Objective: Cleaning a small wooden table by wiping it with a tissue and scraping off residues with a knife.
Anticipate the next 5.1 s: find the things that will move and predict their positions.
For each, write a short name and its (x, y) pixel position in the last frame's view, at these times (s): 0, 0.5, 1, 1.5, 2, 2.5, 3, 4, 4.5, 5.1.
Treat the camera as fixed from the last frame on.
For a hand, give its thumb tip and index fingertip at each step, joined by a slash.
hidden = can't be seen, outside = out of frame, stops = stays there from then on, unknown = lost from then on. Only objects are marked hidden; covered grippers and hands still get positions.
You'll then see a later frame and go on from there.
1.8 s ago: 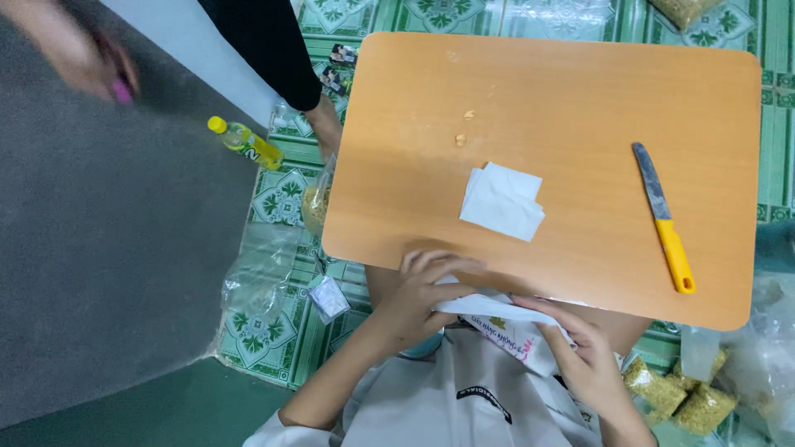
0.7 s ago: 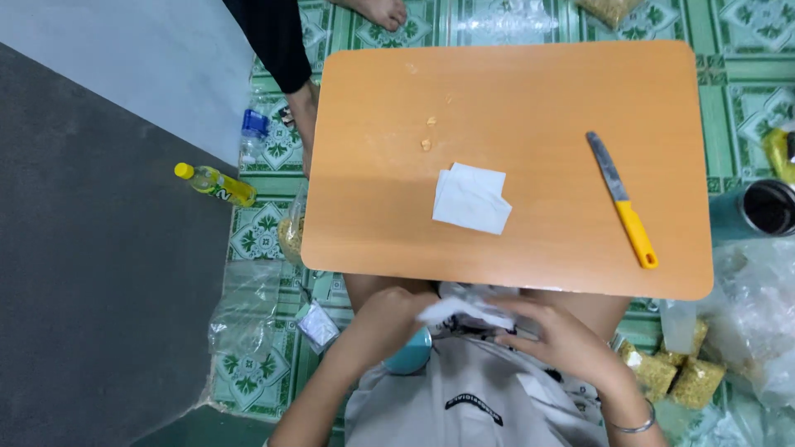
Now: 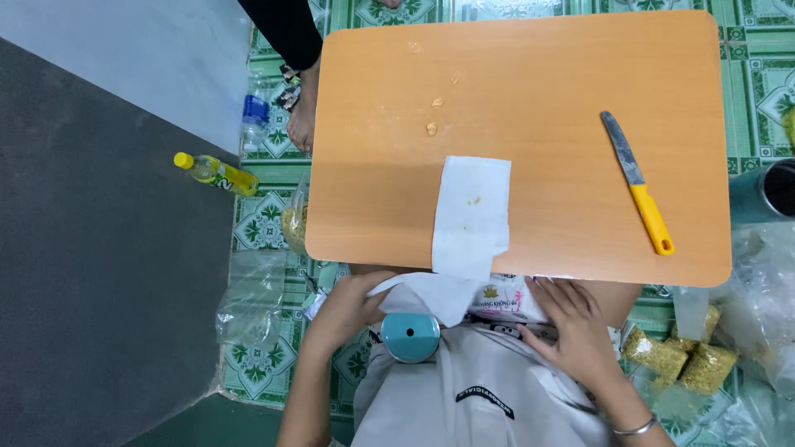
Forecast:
folded white tissue: (472, 214) (464, 223) (474, 192) (470, 178) (505, 209) (431, 216) (416, 195) (438, 144) (464, 137) (466, 119)
large loose white tissue: (429, 294) (336, 332) (367, 333) (360, 331) (376, 340) (365, 345) (370, 340) (360, 339) stops
left hand: (385, 302)/(397, 287) (313, 348)/(329, 324) (315, 349)/(333, 329) (317, 349)/(332, 327) (323, 358)/(340, 337) (323, 367)/(340, 347) (328, 364)/(347, 344) (327, 363)/(345, 340) (324, 359)/(344, 338) (324, 357)/(341, 341)
right hand: (518, 330)/(534, 279) (481, 284)/(475, 248) (492, 170)/(498, 164) (447, 222)/(451, 174) (501, 243)/(477, 217) (440, 247)/(415, 223) (419, 215)/(407, 201) (446, 162)/(438, 144) (476, 158)/(464, 142) (475, 145)/(460, 128)

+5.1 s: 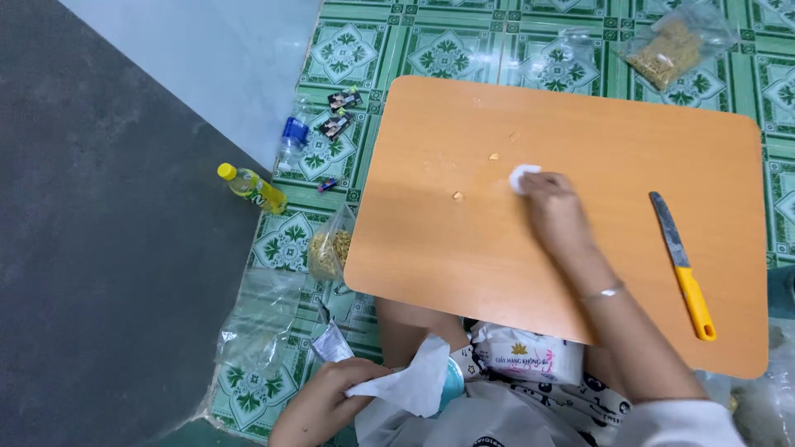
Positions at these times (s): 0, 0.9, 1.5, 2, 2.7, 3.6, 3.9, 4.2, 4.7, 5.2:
folded white tissue: (524, 179) (505, 195) (512, 139) (574, 206) (599, 247) (599, 247) (599, 247) (599, 247) (578, 221) (524, 134)
large loose white tissue: (410, 380) (453, 356) (448, 317) (446, 319) (460, 325) (471, 311) (468, 312) (467, 318) (470, 313) (468, 312)
yellow-handled knife: (683, 267) (683, 267) (683, 267) (683, 267) (683, 267) (787, 432) (720, 392) (711, 406) stops
left hand: (372, 395)/(389, 380) (418, 353)/(436, 339) (438, 295)/(446, 292) (434, 296)/(445, 293) (443, 294)/(450, 291) (448, 280)/(455, 279) (443, 283)/(451, 281) (449, 284)/(453, 281) (453, 285)/(458, 283) (451, 292)/(460, 286)
right hand: (531, 204)/(518, 187) (503, 225)/(485, 200) (513, 157)/(496, 143) (574, 237)/(546, 215) (604, 285)/(594, 261) outside (731, 422)/(736, 425) outside (588, 242)/(579, 208) (530, 152)/(514, 133)

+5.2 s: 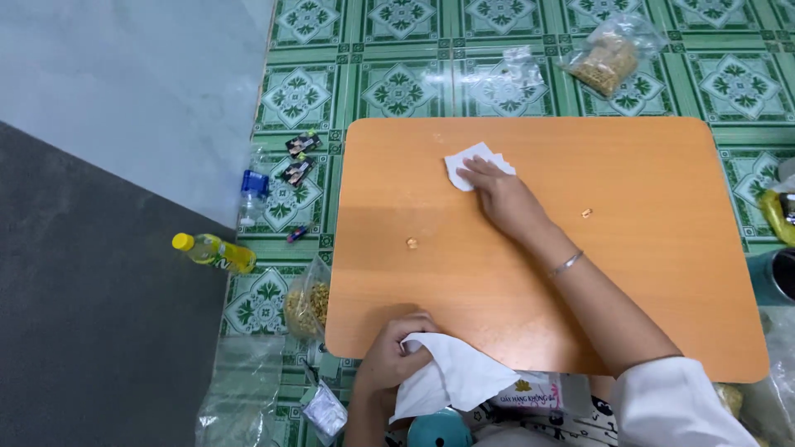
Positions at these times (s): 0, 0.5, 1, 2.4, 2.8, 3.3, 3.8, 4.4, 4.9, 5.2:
folded white tissue: (477, 165) (606, 291) (506, 325) (530, 278) (435, 295) (435, 163) (492, 140) (476, 155) (533, 123) (363, 170)
large loose white tissue: (450, 374) (437, 376) (441, 370) (460, 446) (442, 430) (435, 419) (441, 422) (441, 419) stops
left hand: (428, 354)/(437, 346) (414, 368)/(431, 359) (426, 362)/(430, 356) (439, 427)/(449, 422) (433, 392)/(452, 387) (435, 388)/(449, 385) (445, 391)/(456, 392) (445, 391)/(457, 390) (446, 384)/(458, 383) (447, 390)/(461, 384)
right hand: (485, 189)/(465, 172) (610, 333)/(596, 294) (533, 357)/(513, 319) (517, 313)/(511, 283) (419, 362)/(419, 299) (422, 202)/(422, 175) (461, 177)/(476, 148) (444, 194)/(462, 161) (477, 147)/(510, 120) (354, 216)/(353, 173)

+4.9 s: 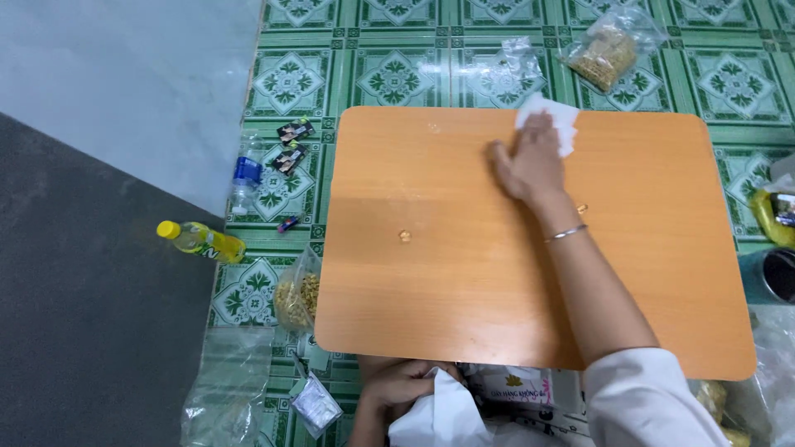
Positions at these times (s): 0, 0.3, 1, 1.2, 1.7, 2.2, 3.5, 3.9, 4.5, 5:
folded white tissue: (548, 123) (369, 160) (432, 124) (469, 119) (439, 136) (529, 126) (715, 268) (706, 260) (701, 167) (497, 166)
large loose white tissue: (439, 415) (441, 416) (434, 410) (434, 409) (433, 409) (439, 405) (446, 397) (442, 399) (447, 398) (452, 397)
left hand: (443, 383)/(455, 383) (444, 389)/(458, 384) (439, 388)/(452, 386) (442, 387)/(454, 385) (440, 388)/(453, 386) (444, 386)/(455, 381) (430, 371)/(436, 363) (424, 371)/(427, 365) (432, 374)/(440, 366) (444, 370)/(451, 363)
right hand: (491, 143)/(526, 118) (360, 205)/(362, 162) (399, 171)/(418, 152) (419, 151)/(453, 112) (416, 179)/(432, 136) (483, 148)/(503, 160) (738, 301)/(749, 251) (699, 290)/(692, 265) (696, 194)/(686, 173) (457, 219)/(490, 163)

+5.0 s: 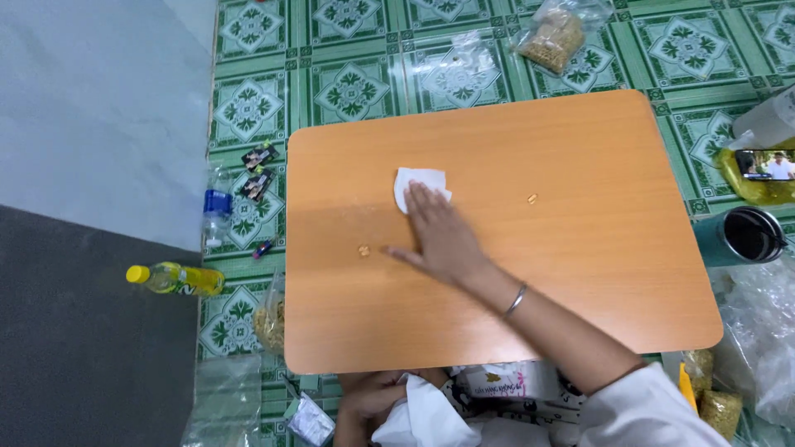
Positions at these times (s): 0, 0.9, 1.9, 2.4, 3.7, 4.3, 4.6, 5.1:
folded white tissue: (420, 189) (507, 137) (474, 166) (457, 174) (381, 208) (434, 202) (432, 191) (461, 162)
large loose white tissue: (425, 416) (433, 412) (412, 436) (410, 423) (420, 434) (425, 430) stops
left hand: (413, 390)/(422, 381) (421, 394)/(430, 383) (406, 411)/(427, 406) (402, 399)/(414, 389) (410, 407)/(423, 397) stops
right hand: (390, 246)/(415, 186) (501, 158)/(502, 154) (470, 176)/(466, 174) (462, 197)/(455, 187) (393, 230)/(383, 210) (443, 221)/(437, 198) (444, 198)/(440, 186) (473, 165)/(476, 152)

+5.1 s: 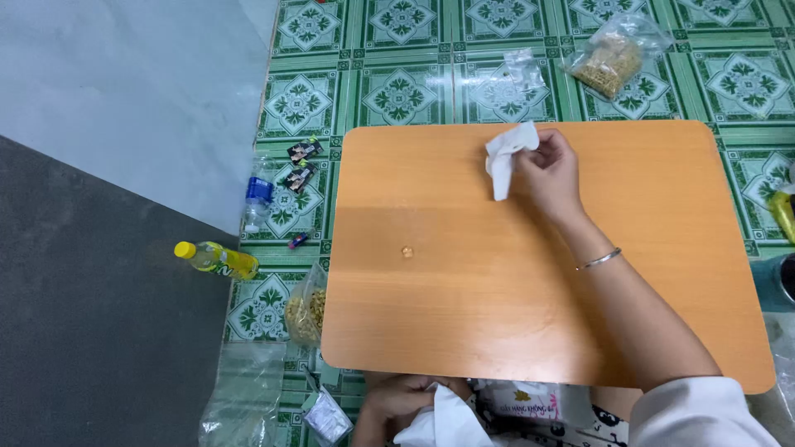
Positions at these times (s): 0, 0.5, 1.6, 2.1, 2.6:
folded white tissue: (508, 154) (519, 179) (555, 109) (674, 104) (568, 119)
large loose white tissue: (443, 422) (440, 423) hidden (449, 410) (451, 407)
right hand: (520, 157)/(526, 144) (537, 200)/(531, 176) (541, 120)/(537, 114) (669, 120)/(664, 112) (571, 135)/(564, 122)

